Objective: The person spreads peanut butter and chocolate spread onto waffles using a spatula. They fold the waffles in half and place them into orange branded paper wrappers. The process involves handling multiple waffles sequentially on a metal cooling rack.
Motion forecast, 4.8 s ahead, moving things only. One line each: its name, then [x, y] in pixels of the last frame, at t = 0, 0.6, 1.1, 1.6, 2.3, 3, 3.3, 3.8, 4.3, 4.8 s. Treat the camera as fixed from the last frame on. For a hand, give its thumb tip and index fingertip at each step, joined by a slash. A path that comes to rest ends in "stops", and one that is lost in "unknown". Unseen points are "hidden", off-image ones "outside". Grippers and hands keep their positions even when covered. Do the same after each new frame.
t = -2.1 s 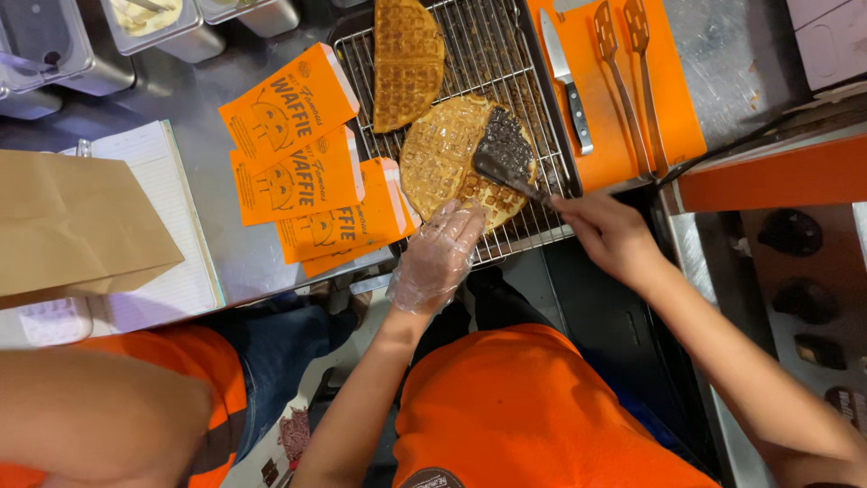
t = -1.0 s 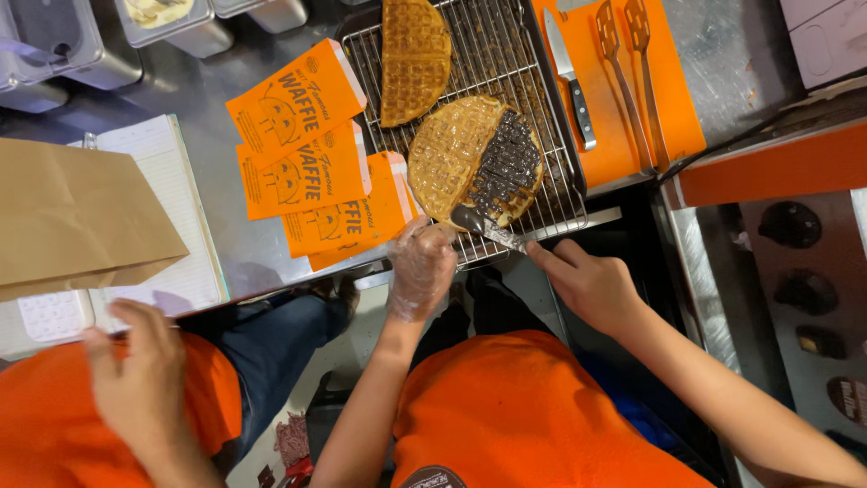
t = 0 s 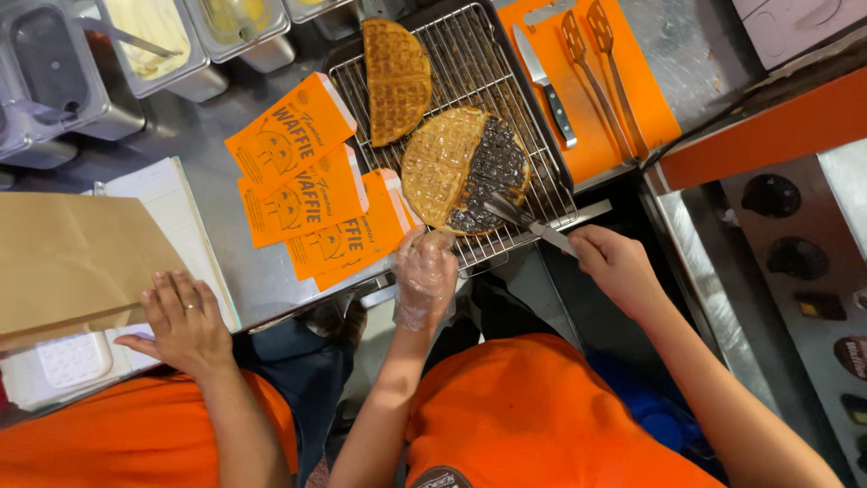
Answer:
metal spreading spatula: [534, 226] [522, 210] [514, 208] [515, 222] [524, 191] [547, 180] [539, 204] [559, 169] [561, 203] [539, 171]
waffle with chocolate spread: [466, 171] [468, 170] [468, 167] [470, 169] [470, 161] [465, 151] [467, 150] [470, 154] [478, 153] [483, 141]
left hand: [443, 250]/[446, 238] [449, 250]/[456, 233] [448, 245]/[453, 233] [447, 248]/[450, 240] [452, 241]/[454, 232] [443, 230]/[450, 215] [445, 231]/[450, 212] [426, 213]/[428, 191] [423, 129]/[411, 146] [426, 120]/[419, 114]
right hand: [585, 247]/[579, 249] [555, 247]/[545, 223] [552, 244]/[537, 217] [563, 243]/[551, 228] [561, 227]/[558, 208] [576, 218]/[571, 200] [577, 241]/[564, 217] [597, 207]/[594, 190] [603, 234]/[587, 210] [580, 199]/[562, 171]

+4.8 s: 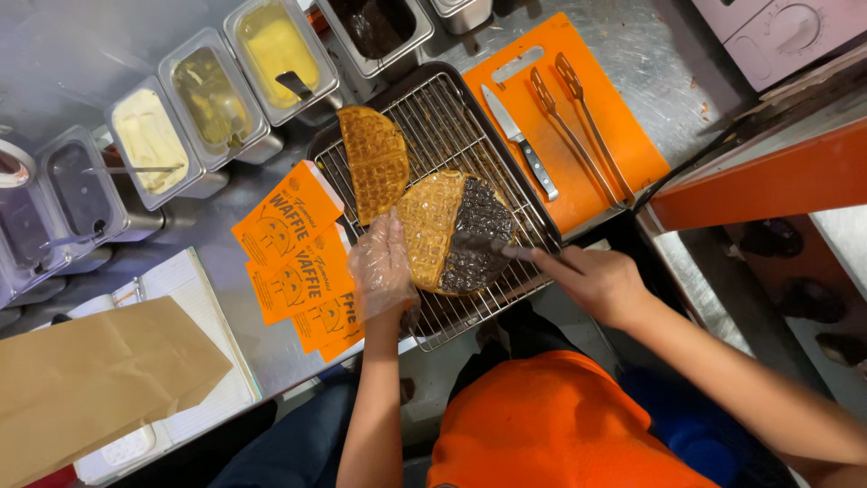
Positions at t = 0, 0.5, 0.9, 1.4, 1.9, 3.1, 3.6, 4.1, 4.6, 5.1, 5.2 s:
metal spreading spatula: [513, 251] [512, 192] [507, 175] [512, 251] [522, 315] [576, 270] [445, 31] hidden hidden hidden hidden
waffle with chocolate spread: [452, 232] [455, 214] [457, 211] [464, 234] [482, 260] [484, 233] [501, 219] [497, 242] stops
left hand: [394, 223]/[388, 213] [400, 223]/[396, 205] [398, 218]/[397, 207] [415, 230]/[397, 214] [428, 224]/[434, 219] [484, 249]/[496, 229] [505, 196]/[509, 176] [462, 163]/[508, 168] [303, 397]/[336, 329] outside outside
right hand: [559, 274]/[535, 252] [552, 212]/[537, 197] [535, 193]/[535, 185] [553, 271]/[540, 254] [574, 337]/[551, 318] [622, 303]/[615, 283] [506, 68]/[500, 49] unknown

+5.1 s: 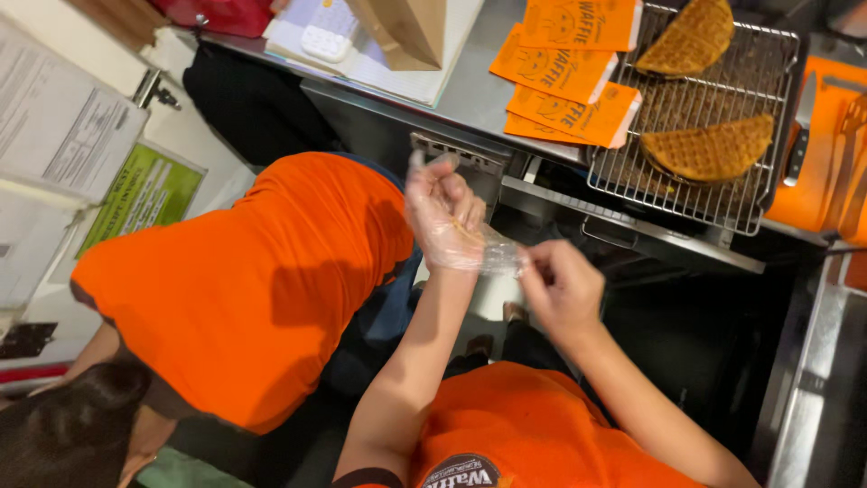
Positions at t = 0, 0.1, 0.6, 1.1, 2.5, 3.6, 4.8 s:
slotted metal tongs: [843, 163] [843, 163] hidden hidden hidden hidden [815, 172]
left hand: [412, 164]/[455, 165] [449, 193]/[462, 198] [433, 332]/[429, 306] [427, 392]/[410, 398] outside outside [514, 165]/[512, 160]
right hand: [518, 255]/[531, 257] [525, 248]/[538, 253] [497, 195]/[515, 202] [450, 256]/[464, 253] [404, 487]/outside outside [787, 198]/[836, 186]

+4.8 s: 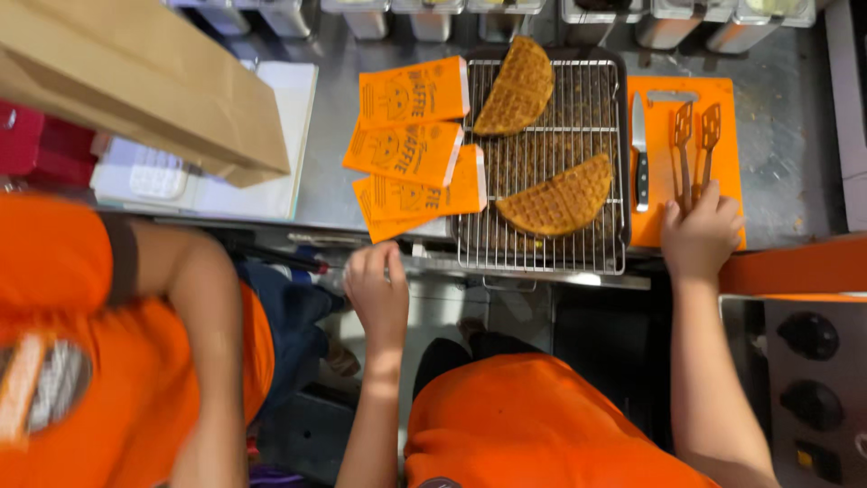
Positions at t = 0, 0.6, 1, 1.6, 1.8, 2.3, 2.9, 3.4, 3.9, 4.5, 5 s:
waffle with chocolate spread: [559, 199] [559, 199] [559, 199] [559, 125] [543, 163] [521, 165] [516, 184] [525, 205] [536, 218] [508, 225] [510, 227]
slotted metal tongs: [694, 160] [614, 256] [544, 295] [597, 195] [575, 218] [557, 220] [566, 240] [572, 254] [579, 260] [562, 265] [557, 267]
orange paper waffle wrapper: [423, 194] [417, 175] [401, 159] [341, 95] [356, 98] [392, 162] [417, 158] [424, 151] [449, 143] [458, 155] [462, 122]
left hand: [396, 254]/[394, 246] [413, 204]/[412, 193] [402, 189]/[398, 185] [304, 154]/[291, 143] [360, 171]/[360, 162] [404, 175]/[407, 133] [424, 143]/[437, 141] [440, 132]/[448, 142] [477, 139]/[489, 144] [507, 152]/[510, 157] [412, 125]/[382, 102]
right hand: [673, 202]/[711, 181] [615, 291]/[608, 284] [536, 325]/[536, 311] [604, 259]/[625, 227] [585, 259]/[603, 218] [583, 253]/[587, 226] [596, 273]/[594, 245] [604, 291]/[601, 263] [620, 292]/[610, 264] [590, 283]/[569, 262] [574, 286]/[560, 270]

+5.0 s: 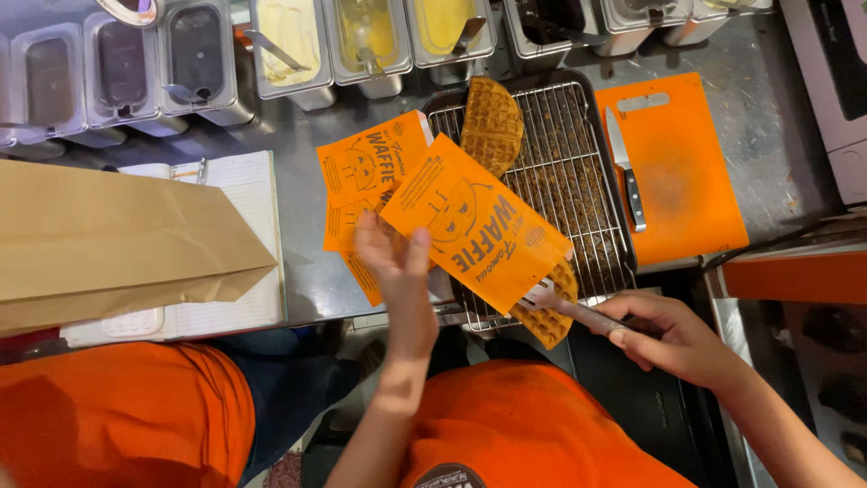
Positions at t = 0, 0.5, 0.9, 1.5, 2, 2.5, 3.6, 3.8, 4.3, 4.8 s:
waffle with chocolate spread: [535, 290] [539, 322] [450, 278] [332, 219] hidden hidden hidden hidden hidden hidden
folded golden waffle: [492, 125] [492, 125] [492, 125] [471, 127] [482, 180] [492, 206] [594, 273] [574, 294] [567, 307] [564, 302]
slotted metal tongs: [591, 317] [580, 318] [550, 315] [526, 196] [565, 250] [549, 234] [612, 306] [591, 326] [589, 341] [579, 337]
orange paper waffle wrapper: [477, 225] [487, 261] [459, 296] [306, 226] hidden hidden hidden hidden hidden hidden
orange paper waffle wrapper: [371, 275] [371, 275] [371, 275] [371, 275] [371, 275] [371, 275] [454, 255] [454, 254] [450, 243] [447, 240]
left hand: [419, 227]/[378, 202] [358, 230]/[385, 214] [406, 289]/[418, 257] [267, 287]/[292, 263] [239, 257]/[275, 228] [382, 271]/[373, 254] [453, 265]/[445, 251] [463, 254]/[459, 233] [485, 276]/[457, 243] [478, 273]/[470, 272]
right hand: [613, 335]/[594, 319] [606, 332]/[584, 326] [574, 324]/[551, 316] [535, 219]/[526, 214] [592, 284]/[590, 256] [574, 256]/[566, 225] [651, 345]/[639, 326] [632, 360]/[617, 346] [625, 370]/[611, 359] [615, 370]/[600, 351]

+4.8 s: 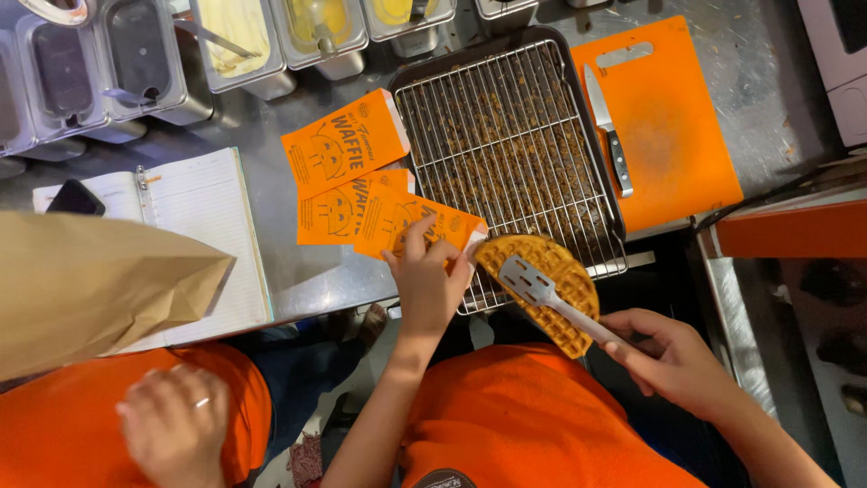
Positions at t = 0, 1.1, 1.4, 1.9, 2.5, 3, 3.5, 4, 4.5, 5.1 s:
folded golden waffle: [542, 287] [524, 261] [564, 306] hidden hidden hidden hidden hidden hidden hidden
slotted metal tongs: [572, 313] [550, 277] [600, 287] [596, 259] [469, 116] stops
orange paper waffle wrapper: [420, 230] [461, 185] [515, 240] [397, 297] hidden hidden hidden hidden hidden hidden
left hand: [462, 257]/[454, 257] [506, 244]/[501, 234] [489, 278]/[456, 232] [344, 317]/[350, 279] [139, 315]/[167, 264] [366, 121]/[376, 108] [468, 180]/[486, 183] [589, 304]/[624, 289] [421, 408]/[416, 404] outside/[402, 448]
right hand: [608, 345]/[592, 326] [572, 299]/[561, 280] [605, 297]/[589, 286] [642, 275]/[618, 246] [521, 183]/[534, 133] outside outside outside outside [521, 332]/[535, 307]

